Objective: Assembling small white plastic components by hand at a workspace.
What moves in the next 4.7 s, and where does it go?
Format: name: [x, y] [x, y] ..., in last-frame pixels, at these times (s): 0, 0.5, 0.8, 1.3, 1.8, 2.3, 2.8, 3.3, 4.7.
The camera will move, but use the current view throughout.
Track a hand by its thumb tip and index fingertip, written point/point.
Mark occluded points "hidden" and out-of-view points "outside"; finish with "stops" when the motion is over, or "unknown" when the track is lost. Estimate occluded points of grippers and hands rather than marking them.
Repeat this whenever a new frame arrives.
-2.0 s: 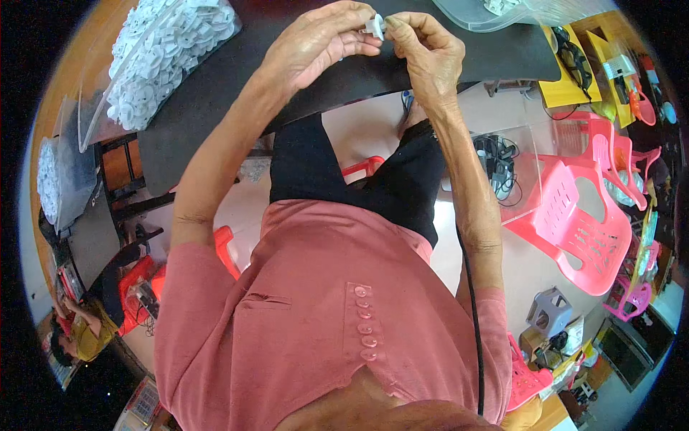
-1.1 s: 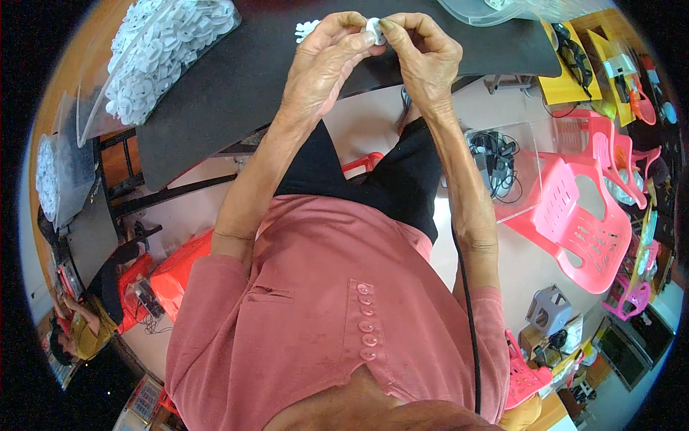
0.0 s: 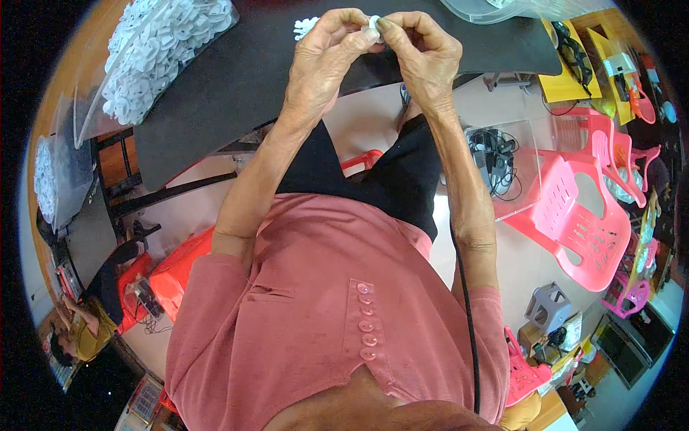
left hand: [363, 30]/[367, 21] [353, 30]/[358, 21] [363, 32]/[365, 22] [355, 31]/[360, 23] [364, 31]/[365, 25] [353, 30]/[360, 22] [347, 26]/[354, 18] unknown
right hand: [383, 27]/[382, 22] [377, 26]/[377, 24] [378, 28]/[378, 24] [382, 25]/[380, 26] [380, 28]/[378, 28] [380, 29]/[379, 28] [393, 16]/[385, 29] [386, 12]/[379, 30] [369, 5]/[369, 8]

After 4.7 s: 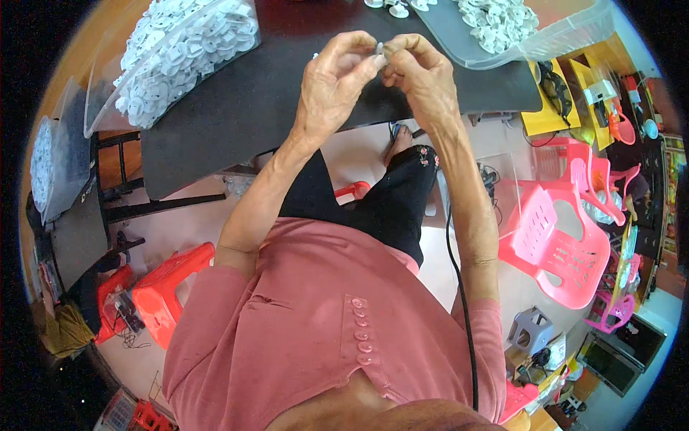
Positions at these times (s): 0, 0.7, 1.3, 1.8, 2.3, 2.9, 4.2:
white plastic disc: [380, 53] [385, 74] [379, 77] [347, 100] [331, 92] [329, 92] [334, 95]
left hand: [374, 64]/[372, 47] [372, 74]/[374, 57] [361, 80]/[373, 68] [332, 101]/[345, 87] [318, 95]/[325, 81] [314, 97]/[323, 81] [322, 100]/[329, 85]
right hand: [387, 49]/[386, 52] [399, 73]/[392, 72] [390, 78]/[388, 72] [359, 98]/[357, 97] [382, 78]/[376, 65] [384, 83]/[384, 73] [382, 128]/[386, 100]

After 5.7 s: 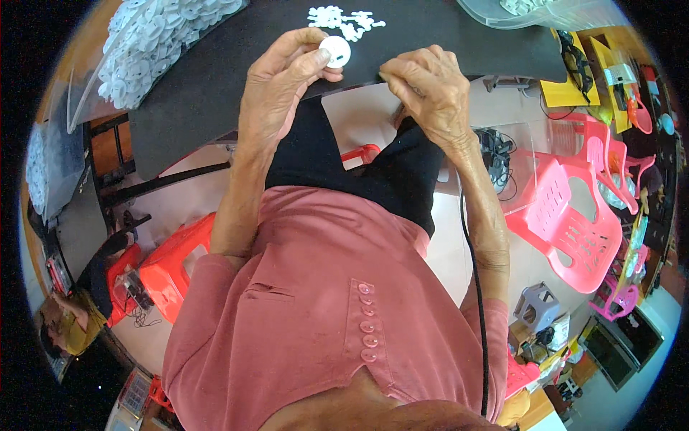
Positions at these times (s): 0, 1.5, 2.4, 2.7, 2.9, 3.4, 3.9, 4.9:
white plastic disc: [335, 52] [341, 41] [349, 48] [345, 43] [346, 43] stops
left hand: [318, 55]/[329, 37] [339, 58]/[336, 36] [343, 62]/[340, 37] [344, 59]/[341, 37] [345, 61]/[340, 38] [344, 59]/[341, 37] stops
right hand: [386, 82]/[387, 71] [356, 46]/[357, 44] [363, 46]/[362, 46] [358, 48]/[360, 47] [360, 47]/[362, 48] [367, 45]/[364, 46] [359, 51]/[360, 49] [373, 43]/[371, 50]

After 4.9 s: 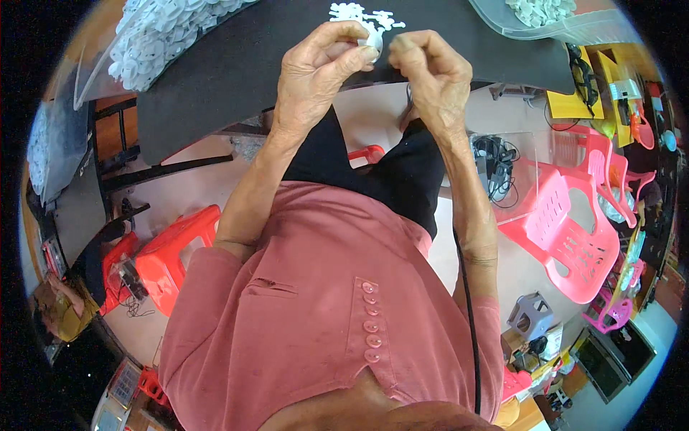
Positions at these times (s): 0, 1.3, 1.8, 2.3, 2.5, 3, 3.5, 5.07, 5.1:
white plastic disc: hidden outside outside outside outside [418, 42] [410, 57] [374, 41] [374, 41]
right hand: [396, 42]/[392, 49] [386, 38]/[383, 44] outside outside outside [433, 44]/[418, 41] [419, 57]/[406, 56] [414, 79]/[421, 56] [412, 81]/[420, 55]

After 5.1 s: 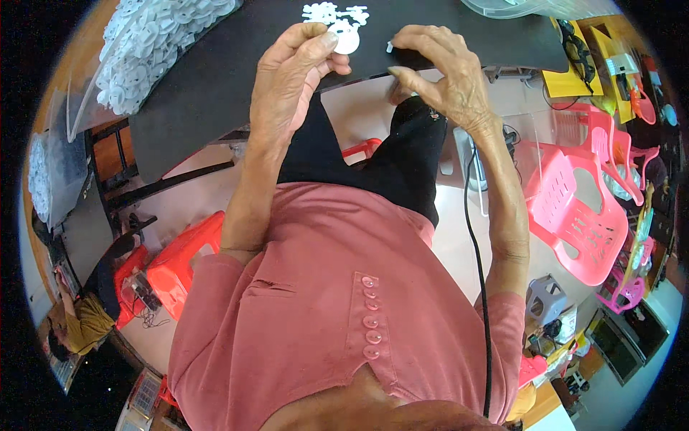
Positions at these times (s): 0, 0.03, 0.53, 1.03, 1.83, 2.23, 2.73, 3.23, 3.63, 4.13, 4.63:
small white plastic pin: [390, 46] [389, 49] [385, 65] [384, 42] [355, 32] [374, 31] [372, 23] [365, 29] [360, 32] [361, 38] hidden
left hand: [321, 40]/[333, 31] [321, 40]/[333, 31] [322, 41]/[334, 32] [326, 42]/[336, 34] [334, 46]/[336, 26] [331, 45]/[335, 27] [330, 46]/[334, 27] [331, 45]/[335, 26] [334, 46]/[336, 26] [341, 50]/[343, 30] [348, 51]/[348, 34]
right hand: [395, 72]/[400, 48] [393, 74]/[398, 47] [391, 82]/[390, 69] [386, 44]/[386, 41] [358, 36]/[357, 33] [384, 24]/[377, 26] [383, 18]/[378, 20] [373, 26]/[368, 28] [369, 34]/[366, 29] [369, 42]/[373, 39] [376, 48]/[380, 43]

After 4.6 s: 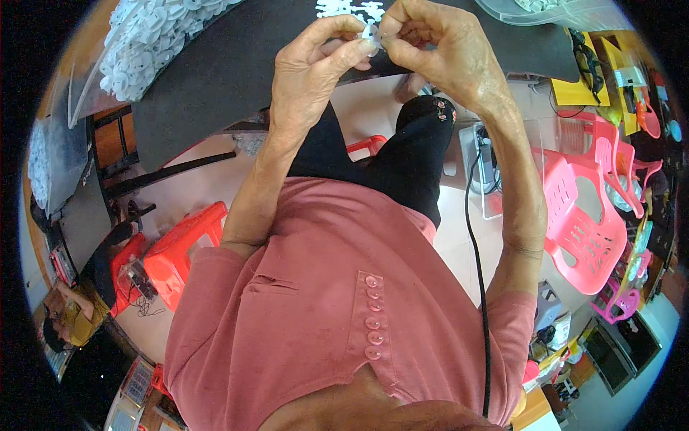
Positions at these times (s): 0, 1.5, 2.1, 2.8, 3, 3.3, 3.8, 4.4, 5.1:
white plastic disc: [370, 40] [363, 33] [362, 37] [365, 39] [363, 38] [364, 37] [364, 38] [348, 28] hidden
left hand: [363, 47]/[363, 29] [348, 36]/[351, 25] [354, 40]/[351, 27] unknown
right hand: [392, 45]/[397, 41] [377, 34]/[375, 35] [380, 35]/[372, 36] [380, 39]/[376, 41] [377, 39]/[373, 43] [391, 30]/[383, 36] [378, 39]/[375, 41] [386, 28]/[381, 32] [384, 25]/[382, 35]

